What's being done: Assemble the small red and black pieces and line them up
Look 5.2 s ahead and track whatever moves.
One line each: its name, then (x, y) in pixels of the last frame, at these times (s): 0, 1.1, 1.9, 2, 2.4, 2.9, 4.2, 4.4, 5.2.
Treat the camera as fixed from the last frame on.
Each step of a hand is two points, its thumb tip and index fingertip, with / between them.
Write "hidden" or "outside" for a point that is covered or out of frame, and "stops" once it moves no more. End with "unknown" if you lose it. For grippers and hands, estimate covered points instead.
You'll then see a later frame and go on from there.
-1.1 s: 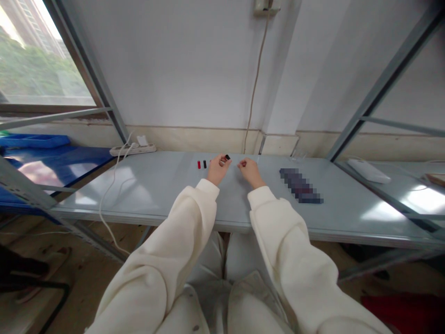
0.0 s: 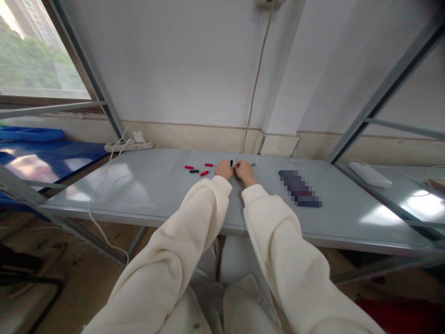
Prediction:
small red piece: (209, 165) (210, 167) (211, 168) (211, 167) (211, 167) (212, 167) (230, 170) stops
left hand: (232, 167)/(230, 167) (209, 178)/(210, 165) (210, 170)/(213, 166) (210, 170)/(212, 169) (209, 168)/(210, 171) (210, 167)/(211, 168) (230, 171)/(230, 169) stops
right hand: (235, 168)/(236, 166) (211, 177)/(204, 173) (216, 169)/(216, 169) (216, 167)/(217, 169) (217, 166)/(218, 169) (226, 173)/(224, 173) (236, 171)/(237, 172) stops

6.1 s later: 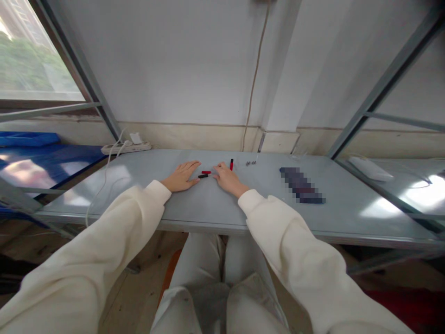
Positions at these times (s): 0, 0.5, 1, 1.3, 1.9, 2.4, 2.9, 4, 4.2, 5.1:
small black piece: (203, 176) (203, 176) (203, 176) (203, 176) (203, 176) (203, 176) (203, 176) (205, 172) (215, 168) (216, 158)
small red piece: hidden (182, 181) (216, 165) (223, 155) (220, 153) (225, 168) stops
left hand: (200, 179)/(201, 164) (186, 182)/(183, 181) (220, 167)/(218, 165) (226, 156)/(224, 155) (228, 156)/(225, 156) (229, 172)/(226, 171) (230, 173)/(226, 173) (205, 174)/(204, 174) (214, 171)/(214, 170) (216, 152)/(216, 157)
right hand: (215, 176)/(212, 170) (219, 171)/(216, 169) (223, 158)/(224, 171) (233, 154)/(232, 163) (238, 166)/(239, 166) (235, 173)/(236, 172) (233, 174)/(236, 174) (219, 168)/(221, 173) (221, 161)/(224, 174) (229, 167)/(230, 167)

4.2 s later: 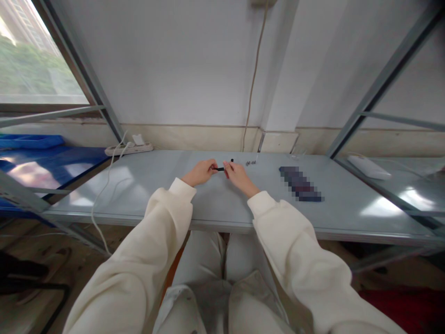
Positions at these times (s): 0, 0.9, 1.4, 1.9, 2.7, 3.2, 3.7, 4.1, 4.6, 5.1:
small black piece: (220, 169) (221, 159) (228, 174) (228, 172) (231, 175) stops
small red piece: (205, 173) (205, 173) (205, 173) (205, 173) (207, 173) (209, 169) (226, 165) (229, 174) (223, 168) (230, 176)
left hand: (216, 171)/(217, 170) (219, 153)/(218, 158) (231, 172)/(229, 173) (230, 175)/(227, 176) (203, 176)/(203, 173) (207, 171)/(207, 170) (228, 166)/(228, 162) (235, 170)/(232, 166) (230, 167)/(227, 166) (234, 177)/(230, 176)
right hand: (224, 162)/(226, 174) (231, 167)/(232, 167) (241, 177)/(241, 177) (237, 177)/(238, 177) (241, 175)/(246, 177) (229, 166)/(232, 171) (236, 155)/(235, 171) (237, 168)/(238, 169) (241, 177)/(241, 175) (242, 180)/(243, 179)

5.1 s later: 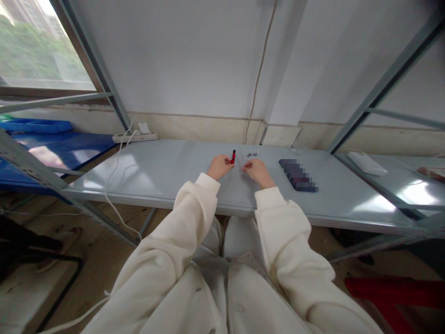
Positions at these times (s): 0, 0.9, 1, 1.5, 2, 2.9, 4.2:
small red piece: (232, 161) (231, 164) (231, 167) (233, 152) (232, 150) (225, 149) (199, 153)
left hand: (235, 166)/(232, 165) (234, 168)/(233, 162) (234, 168)/(234, 165) (230, 152)/(229, 153) (227, 150)/(225, 151) (229, 153)/(227, 153) (201, 157)/(198, 157)
right hand: (242, 169)/(243, 169) (242, 173)/(243, 172) (243, 171)/(244, 171) (240, 163)/(240, 164) (238, 163)/(237, 162) (234, 156)/(234, 149) (248, 169)/(247, 166)

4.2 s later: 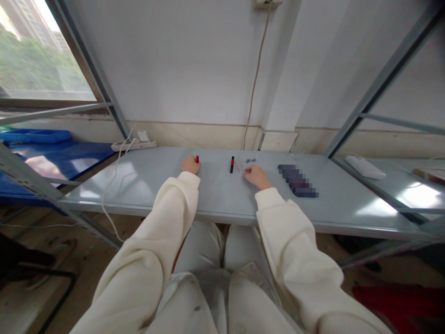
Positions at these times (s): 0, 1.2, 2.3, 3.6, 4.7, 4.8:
small black piece: (232, 170) (230, 169) (233, 162) (203, 161) stops
left hand: (200, 164)/(197, 164) (229, 170)/(232, 167) (231, 161)/(229, 159) (204, 158)/(203, 156) stops
right hand: (247, 175)/(245, 172) (240, 174)/(240, 173) (238, 172)/(238, 172) (234, 171)/(233, 172) stops

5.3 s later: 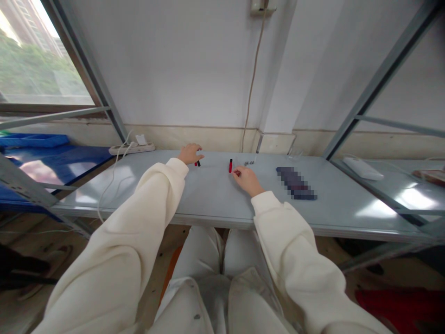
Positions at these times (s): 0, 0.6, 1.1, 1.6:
left hand: (203, 156)/(201, 150) (200, 175)/(201, 166) (201, 170)/(202, 170) (196, 160)/(197, 157)
right hand: (233, 173)/(232, 175) (235, 173)/(236, 175) (216, 173)/(214, 169) (202, 166)/(202, 164)

